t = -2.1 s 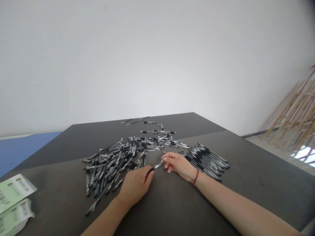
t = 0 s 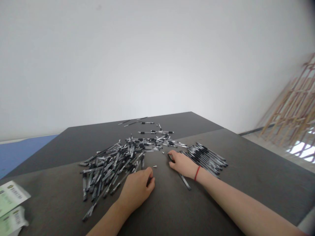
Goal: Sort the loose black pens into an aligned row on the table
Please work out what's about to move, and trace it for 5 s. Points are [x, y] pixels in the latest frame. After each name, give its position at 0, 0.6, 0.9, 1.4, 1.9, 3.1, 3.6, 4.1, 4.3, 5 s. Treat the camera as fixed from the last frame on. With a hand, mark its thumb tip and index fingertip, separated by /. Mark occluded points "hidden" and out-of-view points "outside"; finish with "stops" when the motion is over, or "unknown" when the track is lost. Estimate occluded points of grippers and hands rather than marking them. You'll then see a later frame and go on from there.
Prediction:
clear pen with black grip: hidden [137, 159] [140, 165] [151, 166] stops
left hand: [151, 179]/[150, 181] [138, 172]/[136, 171] [137, 174]/[135, 175] [148, 175]/[147, 176] [149, 179]/[150, 181] [150, 176]/[147, 182] stops
right hand: [171, 163]/[168, 158] [177, 157]/[173, 156] [164, 169]/[158, 164] [154, 173]/[151, 171] [148, 154]/[147, 153] [167, 156]/[168, 156] stops

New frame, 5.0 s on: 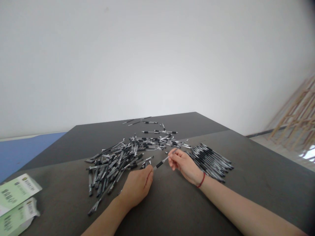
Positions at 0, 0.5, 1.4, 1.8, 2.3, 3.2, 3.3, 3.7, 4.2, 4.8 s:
clear pen with black grip: [156, 167] [156, 167] [155, 166] [154, 166] [156, 170] [152, 171] [152, 171] [152, 172] [154, 173] [155, 177]
thin black ink refill: [170, 155] [169, 156] [167, 156] [164, 158] hidden hidden hidden hidden hidden hidden
left hand: [152, 173]/[151, 179] [153, 173]/[151, 179] [151, 172]/[150, 178] [150, 172]/[151, 178] [154, 174]/[153, 177] [152, 172]/[156, 169] [153, 172]/[156, 169] [153, 172]/[153, 175] [154, 174]/[153, 178] [156, 178]/[154, 181]
right hand: [169, 154]/[170, 156] [167, 157]/[167, 159] [167, 155]/[166, 156] [176, 148]/[175, 148] [164, 158]/[165, 157] [152, 166]/[152, 162] [151, 164]/[151, 162] [161, 166]/[160, 166] [165, 167]/[164, 167] [162, 174]/[162, 177]

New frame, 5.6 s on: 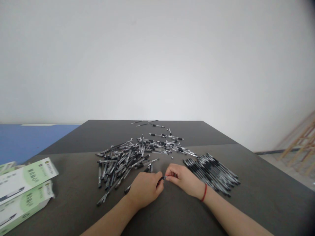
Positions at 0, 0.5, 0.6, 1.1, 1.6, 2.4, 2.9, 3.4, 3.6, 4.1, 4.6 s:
clear pen with black grip: [160, 179] [161, 178] [161, 178] [161, 178] [162, 179] [161, 178] [161, 178] [161, 178] [161, 178] [165, 185] [167, 187]
left hand: [161, 181]/[158, 184] [162, 181]/[158, 184] [162, 181]/[158, 184] [162, 181]/[158, 183] [162, 180]/[159, 183] [162, 180]/[158, 184] [161, 180]/[158, 183] [162, 180]/[158, 183] [162, 181]/[159, 183] [166, 189]/[162, 189] [168, 190]/[163, 189]
right hand: [167, 179]/[169, 179] [167, 177]/[169, 181] [167, 176]/[169, 181] [167, 181]/[169, 178] [169, 179]/[169, 178] [166, 178]/[169, 181] [166, 179]/[168, 181] [166, 178]/[169, 179] [167, 178]/[169, 180] [164, 167]/[161, 165] [155, 171]/[153, 170]

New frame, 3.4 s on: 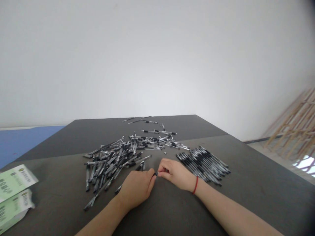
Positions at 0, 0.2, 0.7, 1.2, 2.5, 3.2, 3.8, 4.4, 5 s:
clear pen with black grip: [154, 175] [154, 175] [158, 182] [160, 184] [154, 170] [154, 171] [155, 171] [149, 174] [151, 166]
clear pen cap: hidden hidden hidden hidden [169, 169] [167, 168] [167, 168] [164, 167] [164, 163]
left hand: [155, 177]/[151, 180] [155, 178]/[152, 181] [159, 185]/[155, 186] [160, 186]/[156, 186] [153, 173]/[155, 168] [152, 174]/[156, 170] [154, 171]/[149, 171] [138, 175]/[136, 185] [144, 188]/[144, 173]
right hand: [159, 175]/[162, 176] [159, 175]/[162, 176] [157, 163]/[154, 162] [148, 168]/[146, 167] [170, 171]/[167, 170] [169, 171]/[166, 170] [167, 169]/[166, 170] [166, 168]/[164, 169] [165, 164]/[164, 165]

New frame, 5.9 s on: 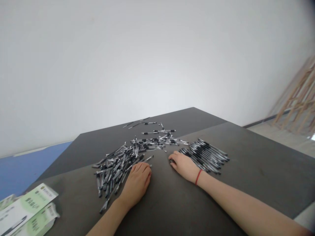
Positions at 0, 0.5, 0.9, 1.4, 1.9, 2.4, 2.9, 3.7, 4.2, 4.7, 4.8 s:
clear pen barrel with black grip: hidden hidden hidden hidden [151, 159] [147, 175] [146, 178] [148, 179] [153, 180] hidden hidden
left hand: [150, 174]/[153, 174] [148, 185]/[149, 188] [147, 179]/[148, 183] [147, 178]/[148, 182] [144, 175]/[148, 176] [147, 171]/[151, 171] [149, 171]/[148, 179] [151, 168]/[152, 180] [152, 172]/[158, 187] [144, 159]/[144, 155] [143, 161]/[143, 157]
right hand: [172, 163]/[169, 162] [180, 153]/[179, 154] [161, 162]/[157, 160] [148, 163]/[148, 163] [161, 160]/[159, 161] [149, 179]/[151, 181] [155, 149]/[153, 151] [150, 138]/[147, 139] [142, 116]/[139, 113] [142, 123]/[142, 121] [141, 125]/[142, 122]

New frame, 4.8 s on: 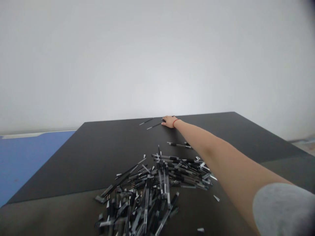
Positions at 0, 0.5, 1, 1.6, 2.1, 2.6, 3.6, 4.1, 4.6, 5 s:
clear pen barrel with black grip: hidden hidden [161, 130] [171, 149] [169, 150] [166, 152] outside outside outside outside
thin black ink refill: hidden hidden hidden hidden hidden hidden hidden [235, 215] outside outside
small bunch of pens and ink refills: [158, 123] [157, 125] [166, 130] [174, 153] hidden hidden hidden hidden hidden hidden
right hand: [162, 124]/[162, 120] [164, 127]/[164, 124] [171, 132]/[168, 132] [178, 160]/[171, 157] [201, 137]/[201, 132] [192, 155]/[186, 154] [168, 155]/[168, 149] [238, 203]/[234, 212] outside outside

